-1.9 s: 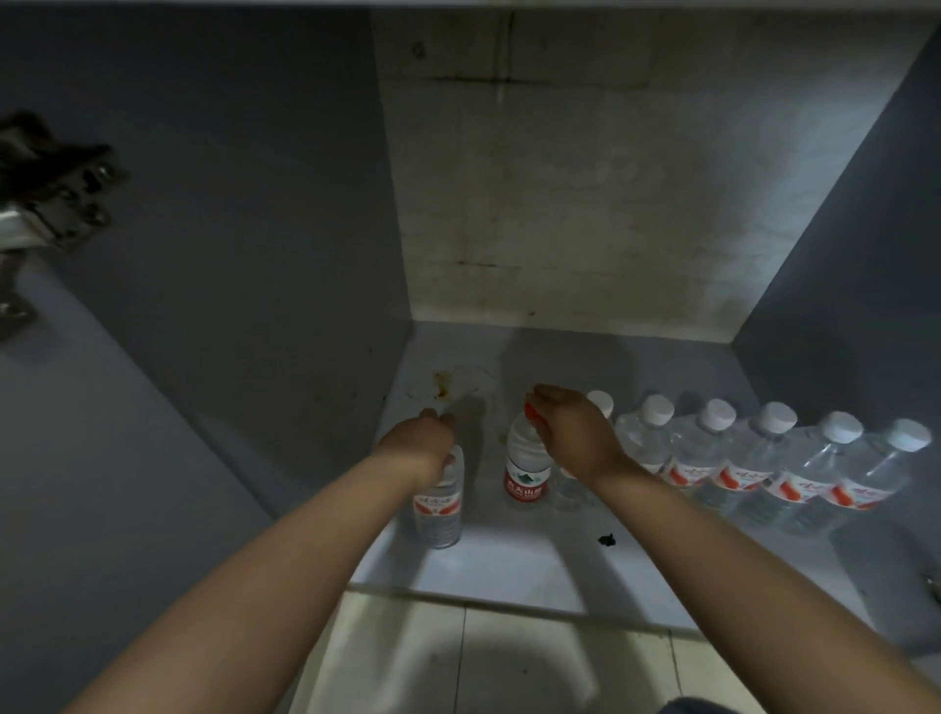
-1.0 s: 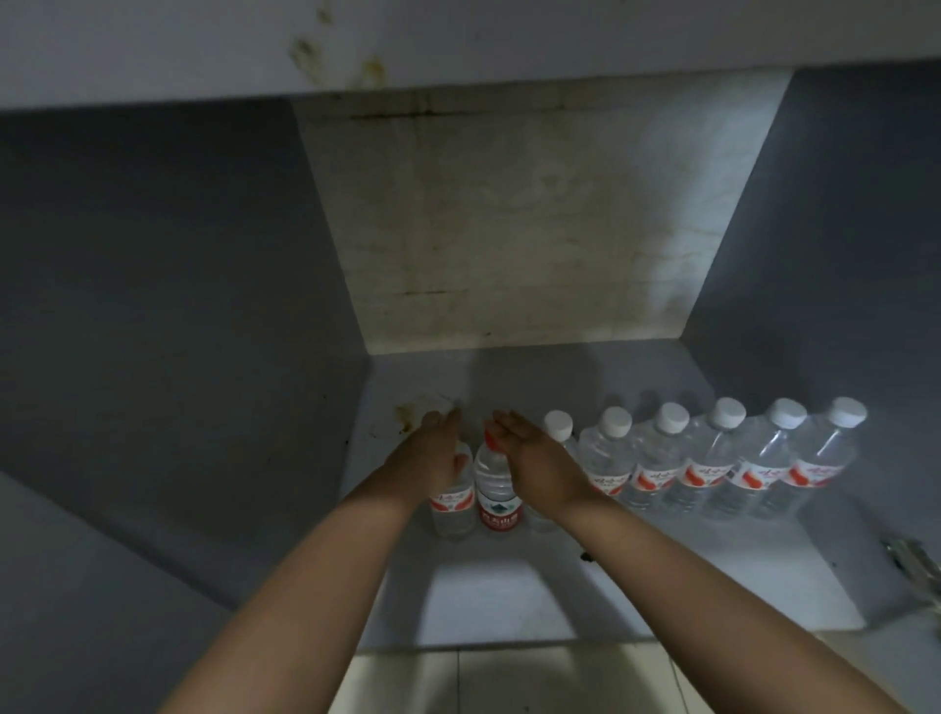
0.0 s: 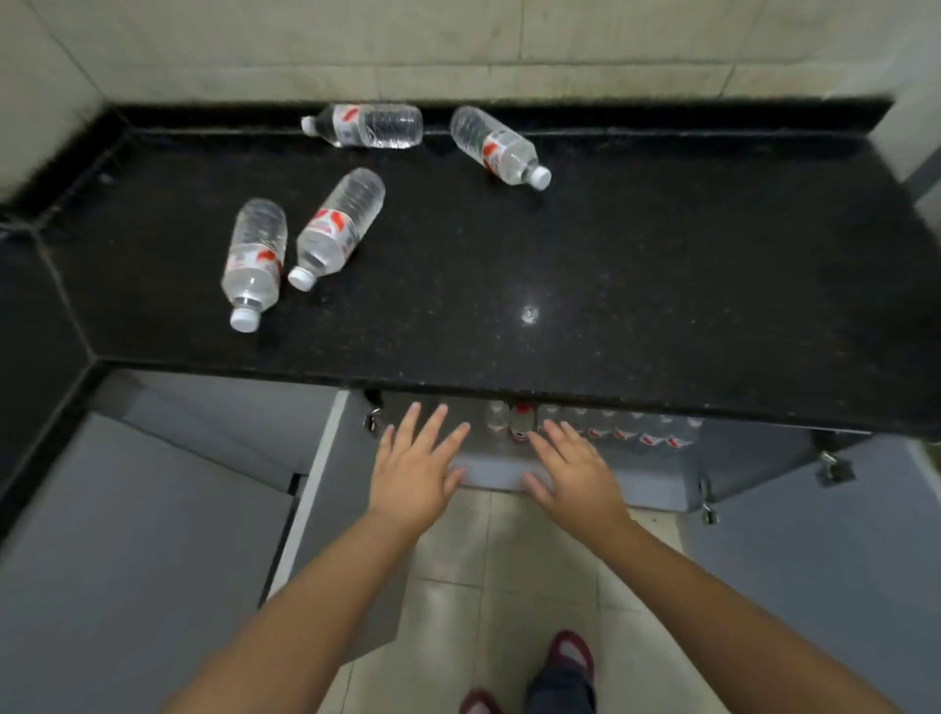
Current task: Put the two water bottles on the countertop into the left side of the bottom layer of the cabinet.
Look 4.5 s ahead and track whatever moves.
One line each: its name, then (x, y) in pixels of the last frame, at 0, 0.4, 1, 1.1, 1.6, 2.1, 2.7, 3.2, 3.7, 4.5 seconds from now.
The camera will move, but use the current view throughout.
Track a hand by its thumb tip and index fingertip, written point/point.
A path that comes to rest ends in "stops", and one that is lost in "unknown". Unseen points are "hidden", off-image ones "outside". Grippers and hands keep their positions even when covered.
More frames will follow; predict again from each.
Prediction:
white-capped water bottle: (337, 227) (337, 227) (339, 217) (340, 216) (345, 214) (342, 482) (440, 544) (450, 479) (447, 468) (446, 465)
white-capped water bottle: (497, 146) (497, 146) (489, 126) (488, 128) (494, 160) (504, 509) (506, 547) (482, 482) (476, 473) (464, 440)
left hand: (465, 457)/(464, 411) (356, 325)/(340, 276) (313, 268)/(284, 244) (313, 270)/(282, 241) (320, 262)/(323, 266) (314, 460)/(304, 423) (438, 528)/(427, 510) (448, 455)/(438, 452) (448, 440)/(436, 424) (447, 444)/(435, 430)
right hand: (525, 465)/(542, 482) (548, 295)/(560, 249) (517, 186)/(538, 164) (522, 183)/(538, 165) (515, 231)/(525, 214) (548, 414)/(564, 391) (515, 542)/(510, 522) (492, 464)/(490, 454) (479, 452)/(478, 437) (467, 411)/(467, 400)

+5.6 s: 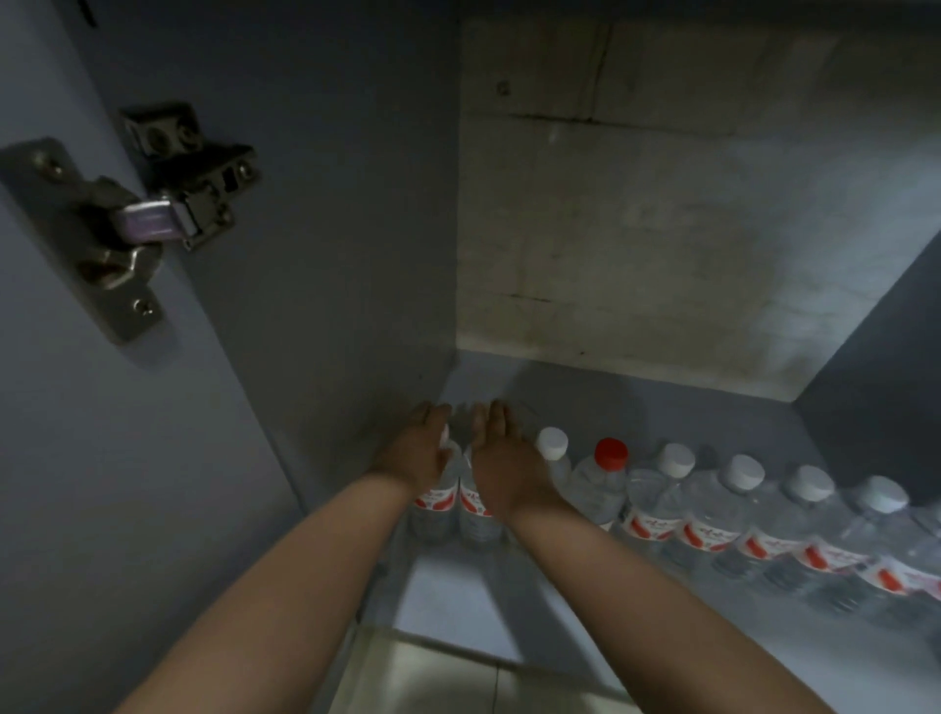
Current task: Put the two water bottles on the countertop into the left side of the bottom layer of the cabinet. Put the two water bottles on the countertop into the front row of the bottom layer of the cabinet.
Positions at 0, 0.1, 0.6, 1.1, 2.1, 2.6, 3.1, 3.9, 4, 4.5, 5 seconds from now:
white-capped water bottle: (435, 498) (435, 492) (434, 474) stops
white-capped water bottle: (476, 498) (476, 495) (487, 479) stops
left hand: (448, 447)/(441, 411) (441, 433)/(442, 403) (425, 510)/(424, 457) unknown
right hand: (484, 454)/(484, 392) (485, 449)/(481, 388) (542, 537)/(546, 474) unknown

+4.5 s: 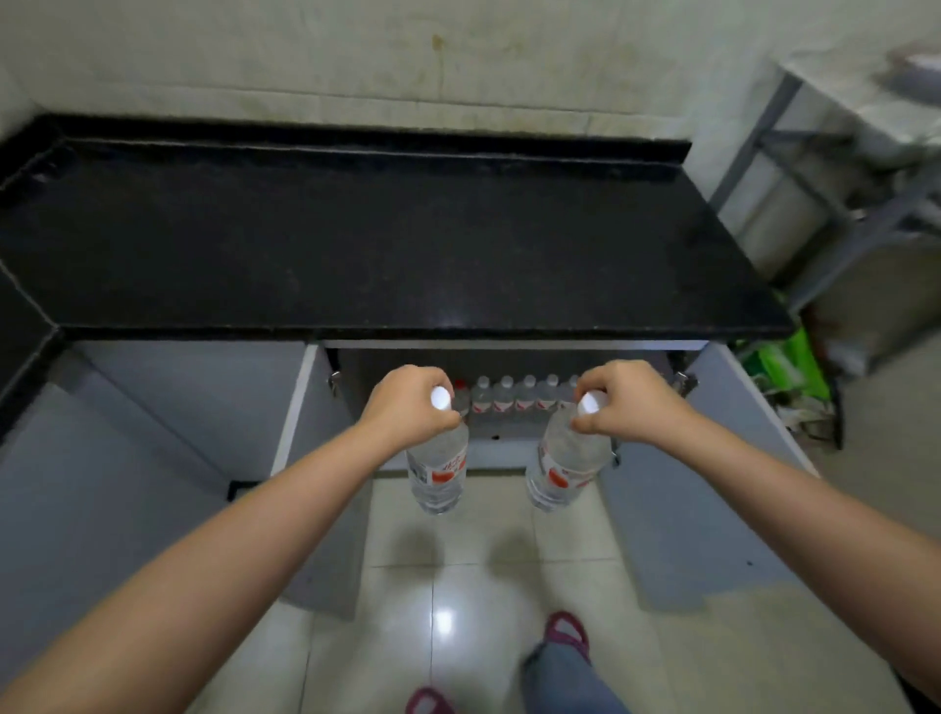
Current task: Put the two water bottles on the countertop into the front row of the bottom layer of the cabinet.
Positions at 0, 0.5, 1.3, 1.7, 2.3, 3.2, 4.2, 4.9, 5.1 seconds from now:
white-capped water bottle: (438, 459) (524, 431) (516, 441) (518, 440) (520, 444) (511, 444) (528, 441) (575, 424) (577, 424)
white-capped water bottle: (568, 456) (603, 430) (556, 443) (555, 442) (558, 445) (557, 445) (593, 424) stops
left hand: (455, 410)/(453, 399) (518, 419)/(514, 411) (503, 430)/(512, 434) (525, 433)/(516, 409) (523, 434)/(517, 408) (524, 421)/(502, 411) (534, 424)/(533, 408) (582, 408)/(580, 398) (582, 414)/(583, 390)
right hand: (566, 419)/(567, 396) (610, 418)/(604, 409) (567, 431)/(554, 428) (556, 430)/(550, 410) (558, 434)/(561, 423) (561, 434)/(558, 420) (603, 406)/(602, 399) (595, 448)/(599, 419) (601, 446)/(602, 419)

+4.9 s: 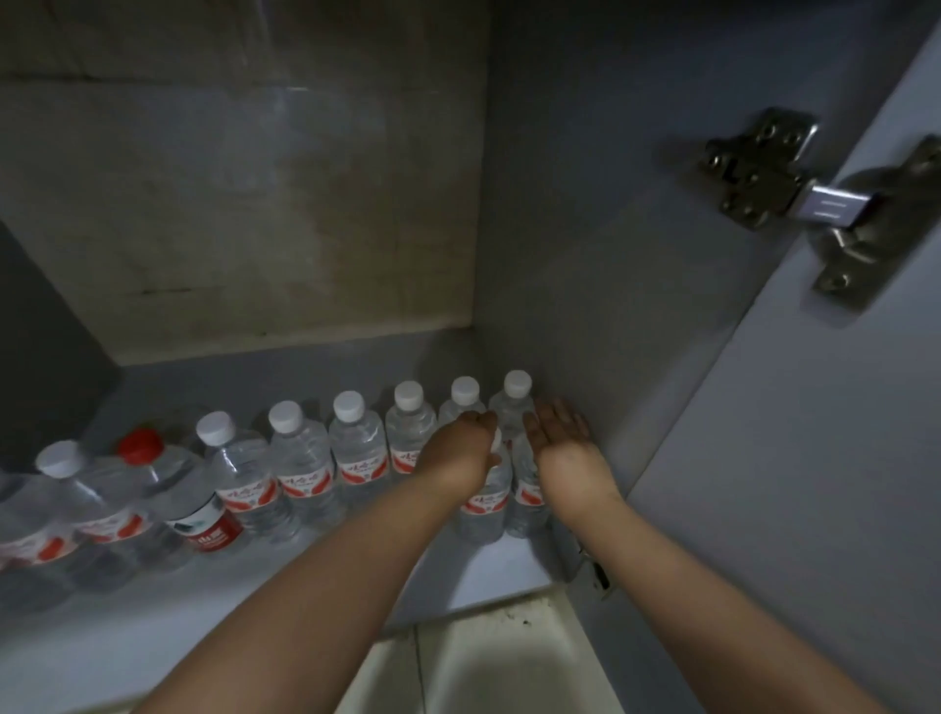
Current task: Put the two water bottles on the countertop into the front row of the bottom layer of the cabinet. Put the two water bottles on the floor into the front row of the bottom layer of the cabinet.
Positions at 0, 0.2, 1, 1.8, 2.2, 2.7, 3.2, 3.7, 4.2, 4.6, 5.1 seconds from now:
white-capped water bottle: (484, 493) (486, 491) (470, 472) stops
white-capped water bottle: (529, 486) (527, 489) (538, 464) stops
white-capped water bottle: hidden hidden hidden hidden hidden hidden hidden outside (193, 693) (256, 590) (265, 580)
white-capped water bottle: hidden hidden hidden hidden hidden hidden hidden outside (385, 611) (395, 565) (395, 576)
left hand: (494, 448)/(486, 424) (494, 464)/(488, 402) unknown

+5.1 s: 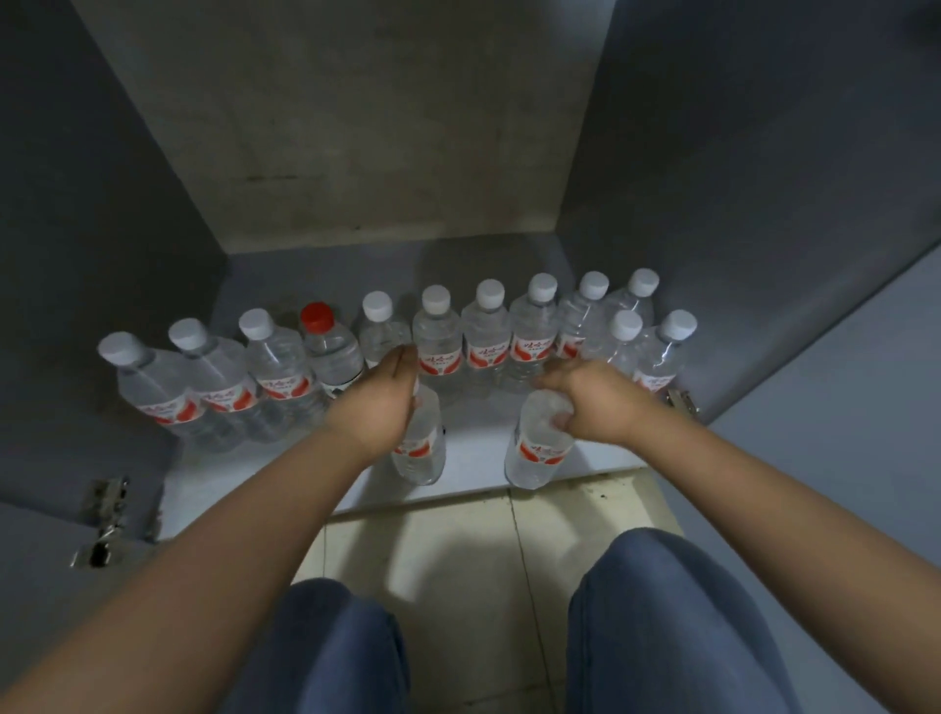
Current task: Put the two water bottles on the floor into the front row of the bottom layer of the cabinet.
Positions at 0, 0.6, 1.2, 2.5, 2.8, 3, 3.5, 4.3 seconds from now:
white-capped water bottle: (419, 437) (420, 439) (426, 441) (503, 364) stops
white-capped water bottle: (540, 439) (543, 390) (543, 381) (552, 362) stops
left hand: (415, 390)/(413, 335) (413, 396)/(410, 331) (412, 397)/(405, 332) (512, 352)/(503, 347) (351, 421)/(356, 365) outside/(111, 608) unknown
right hand: (551, 414)/(529, 380) (554, 358)/(533, 334) (566, 337)/(549, 327) (552, 352)/(546, 320) (435, 407)/(450, 409) (257, 602)/(347, 577) unknown

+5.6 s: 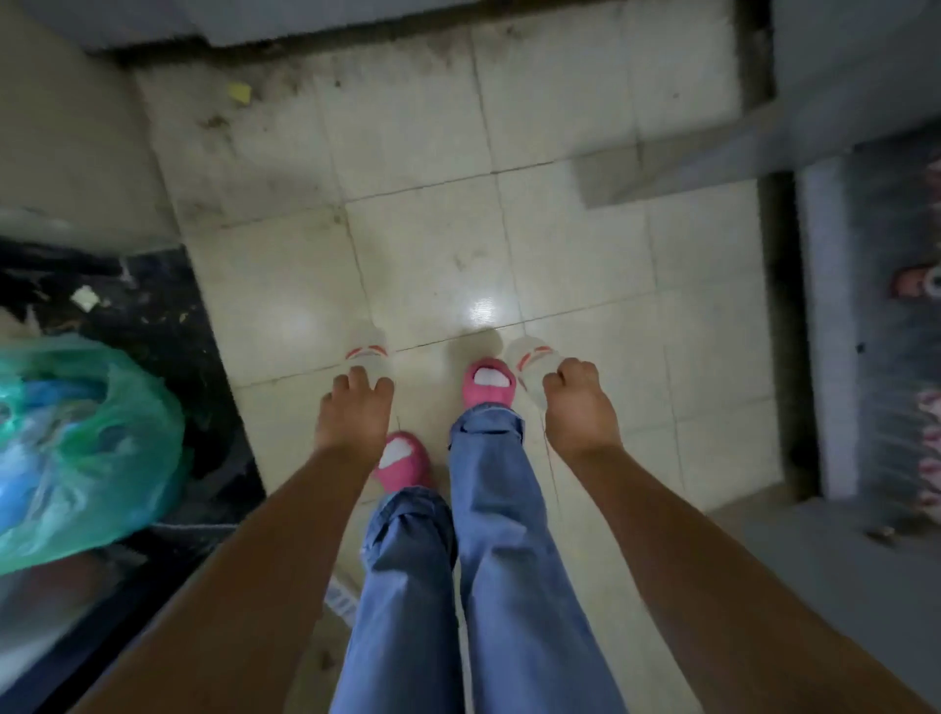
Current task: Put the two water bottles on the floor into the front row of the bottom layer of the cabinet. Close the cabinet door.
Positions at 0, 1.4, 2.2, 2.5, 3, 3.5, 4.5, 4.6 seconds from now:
white-capped water bottle: (368, 362) (908, 338) (902, 325) (906, 326) outside outside outside outside
white-capped water bottle: (535, 367) (919, 401) outside outside outside outside outside outside
gray cabinet door: (845, 589) (845, 589) (845, 589) (845, 589) (845, 589) (845, 589) (845, 589) (838, 641)
left hand: (360, 413)/(375, 378) (936, 332)/outside outside outside outside outside outside outside
right hand: (569, 426)/(559, 396) outside outside outside outside outside outside outside

